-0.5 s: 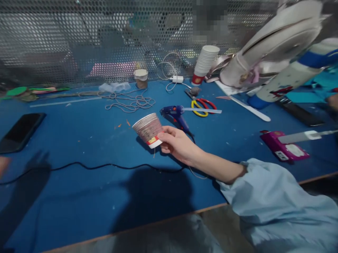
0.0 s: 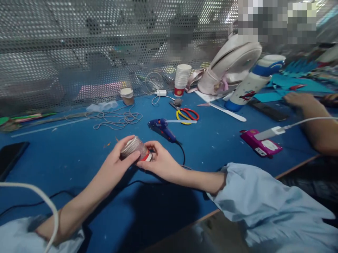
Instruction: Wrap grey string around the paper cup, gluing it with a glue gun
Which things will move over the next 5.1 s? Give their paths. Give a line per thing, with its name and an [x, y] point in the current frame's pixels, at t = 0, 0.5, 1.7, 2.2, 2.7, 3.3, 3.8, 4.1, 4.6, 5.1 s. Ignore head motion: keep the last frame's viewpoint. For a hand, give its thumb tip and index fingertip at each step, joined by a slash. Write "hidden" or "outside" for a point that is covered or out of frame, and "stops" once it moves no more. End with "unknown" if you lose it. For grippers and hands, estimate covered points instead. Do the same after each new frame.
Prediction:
string-wrapped paper cup: [137, 150] [134, 150] [136, 155] [132, 152] [126, 147] [131, 150] [126, 147] [128, 148] stops
blue glue gun: [161, 129] [161, 129] [161, 129] [161, 129] [161, 129] [161, 127] [160, 151] [157, 156] [157, 157] [156, 162]
grey string: [186, 167] [145, 166] [146, 156] [144, 161] [136, 191] [137, 183] stops
right hand: [136, 165]/[143, 147] [143, 157]/[141, 158] [146, 154]/[145, 158] [144, 157]/[144, 159] [151, 236]/[158, 224] [159, 134]/[161, 129] [159, 158]/[158, 153] [155, 162]/[159, 160] [156, 163]/[159, 161] [157, 166]/[160, 164]

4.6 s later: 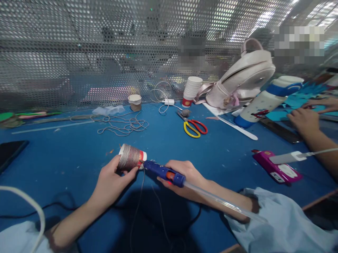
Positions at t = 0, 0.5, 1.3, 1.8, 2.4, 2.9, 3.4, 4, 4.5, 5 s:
blue glue gun: [164, 173] [162, 179] [163, 182] [163, 183] [168, 172] [171, 171] [169, 175] [177, 143] [174, 146] [176, 147]
grey string: [139, 200] [139, 200] [139, 200] [139, 200] [139, 200] [139, 200] [139, 200] [139, 200] [139, 200] [145, 205]
left hand: [137, 165]/[134, 162] [136, 166]/[135, 161] [137, 167]/[136, 160] [138, 167]/[134, 162] [138, 168]/[136, 162] [138, 171]/[136, 164] [138, 171]/[136, 163] [139, 171]/[137, 164] [133, 162]/[128, 157] [133, 164]/[127, 162]
right hand: [161, 179]/[165, 178] [162, 184]/[165, 180] [165, 186]/[166, 182] [165, 187]/[166, 183] [164, 178]/[171, 178] [165, 179]/[172, 179] [165, 181]/[173, 182] [170, 148]/[174, 157] [184, 160]/[199, 166] [136, 175]/[140, 177]

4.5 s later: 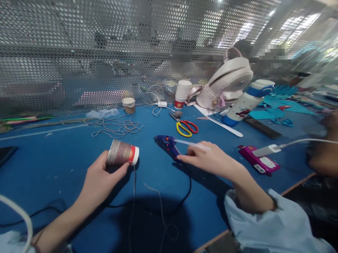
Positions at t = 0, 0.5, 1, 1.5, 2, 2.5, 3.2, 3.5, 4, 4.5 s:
string-wrapped paper cup: [123, 153] [123, 154] [131, 165] [131, 166] [132, 165] [132, 166] [133, 166] [136, 165] [132, 162] [129, 157]
grey string: [134, 200] [141, 202] [154, 201] [154, 202] [154, 202] [154, 201] [155, 201] [154, 202] [155, 198] [155, 198]
left hand: [128, 162]/[123, 157] [128, 163]/[122, 162] [139, 171]/[132, 173] [138, 173]/[132, 172] [138, 174]/[133, 173] [136, 175]/[133, 174] [131, 171]/[131, 173] [130, 166]/[132, 169] [135, 171]/[133, 168] [130, 164]/[130, 160]
right hand: [177, 158]/[191, 162] [131, 173]/[135, 175] [142, 164]/[141, 168] [144, 165]/[143, 168] [146, 165]/[145, 168] [146, 165]/[145, 167] [146, 164]/[146, 163] [141, 181]/[140, 155] [141, 182]/[138, 158] [171, 155]/[182, 159]

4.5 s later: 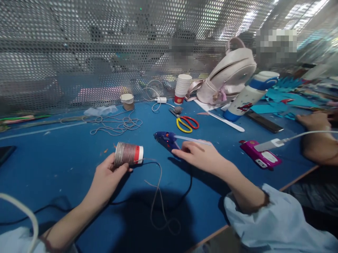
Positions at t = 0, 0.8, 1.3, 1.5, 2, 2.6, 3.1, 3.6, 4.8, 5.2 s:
string-wrapped paper cup: [128, 155] [129, 155] [130, 155] [130, 155] [130, 156] [132, 157] [131, 157] [132, 157] [132, 159] [133, 160]
blue glue gun: [166, 141] [161, 166] [160, 170] [159, 173] [160, 173] [165, 165] [160, 178] [161, 177] [169, 161] [170, 161]
left hand: [130, 161]/[130, 157] [131, 161]/[129, 161] [132, 162]/[129, 165] [131, 162]/[128, 165] [131, 163]/[129, 165] [131, 166]/[130, 165] [131, 165]/[130, 165] [132, 164]/[130, 164] [129, 168]/[131, 163] [129, 172]/[132, 164]
right hand: [172, 151]/[182, 156] [157, 173]/[161, 170] [159, 178]/[161, 172] [160, 178]/[161, 174] [163, 178]/[163, 175] [165, 172]/[167, 170] [164, 182]/[164, 178] [163, 181]/[165, 178] [166, 168]/[172, 170] [166, 169]/[171, 171]

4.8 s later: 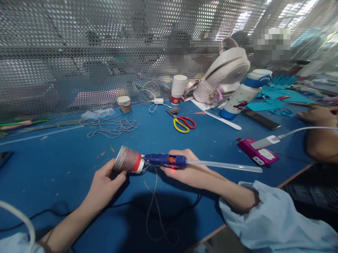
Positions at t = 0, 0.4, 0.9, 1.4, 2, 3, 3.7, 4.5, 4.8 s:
string-wrapped paper cup: [129, 161] [130, 162] [130, 162] [130, 161] [130, 160] [128, 157] [126, 150] [132, 156] [132, 156]
blue glue gun: [165, 161] [166, 161] [165, 165] [162, 173] [161, 170] [161, 133] stops
grey string: [154, 193] [154, 193] [154, 193] [154, 193] [154, 193] [154, 193] [151, 182] stops
left hand: [127, 170]/[128, 165] [126, 173]/[130, 166] [127, 173]/[130, 167] [128, 171]/[130, 166] [129, 168]/[128, 167] [127, 165]/[125, 166] [126, 158]/[125, 159] [134, 159]/[134, 158] [134, 160]/[135, 159]
right hand: [163, 169]/[169, 170] [163, 170]/[168, 171] [163, 171]/[170, 173] [162, 179]/[166, 180] [160, 177]/[166, 177] [161, 157]/[166, 158] [140, 162]/[143, 153] [141, 157]/[140, 160] [143, 157]/[142, 159]

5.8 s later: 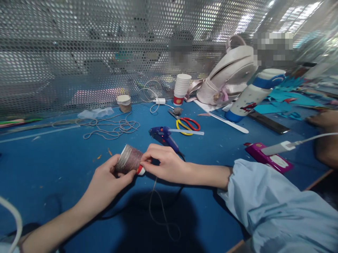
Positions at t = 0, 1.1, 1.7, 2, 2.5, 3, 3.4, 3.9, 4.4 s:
string-wrapped paper cup: [130, 160] [131, 160] [132, 161] [132, 161] [135, 159] [122, 152] [118, 150] stops
blue glue gun: [163, 136] [163, 136] [163, 136] [163, 136] [163, 136] [163, 136] [163, 136] [164, 135] [152, 138]
grey string: [154, 189] [156, 190] [156, 190] [156, 189] [157, 192] [156, 191] [138, 169] [151, 168] [151, 168]
left hand: [138, 168]/[133, 165] [130, 165]/[125, 174] [125, 165]/[124, 177] [125, 166]/[131, 171] [134, 171]/[135, 163] [130, 161]/[124, 151] [126, 156]/[121, 148] [125, 154]/[120, 149] [125, 154]/[119, 149]
right hand: [143, 162]/[143, 166] [143, 159]/[144, 162] [144, 159]/[144, 162] [143, 165]/[143, 155] [142, 171]/[137, 150] [145, 170]/[138, 161] [150, 181]/[144, 177] [168, 147]/[173, 144] [149, 148]/[154, 149]

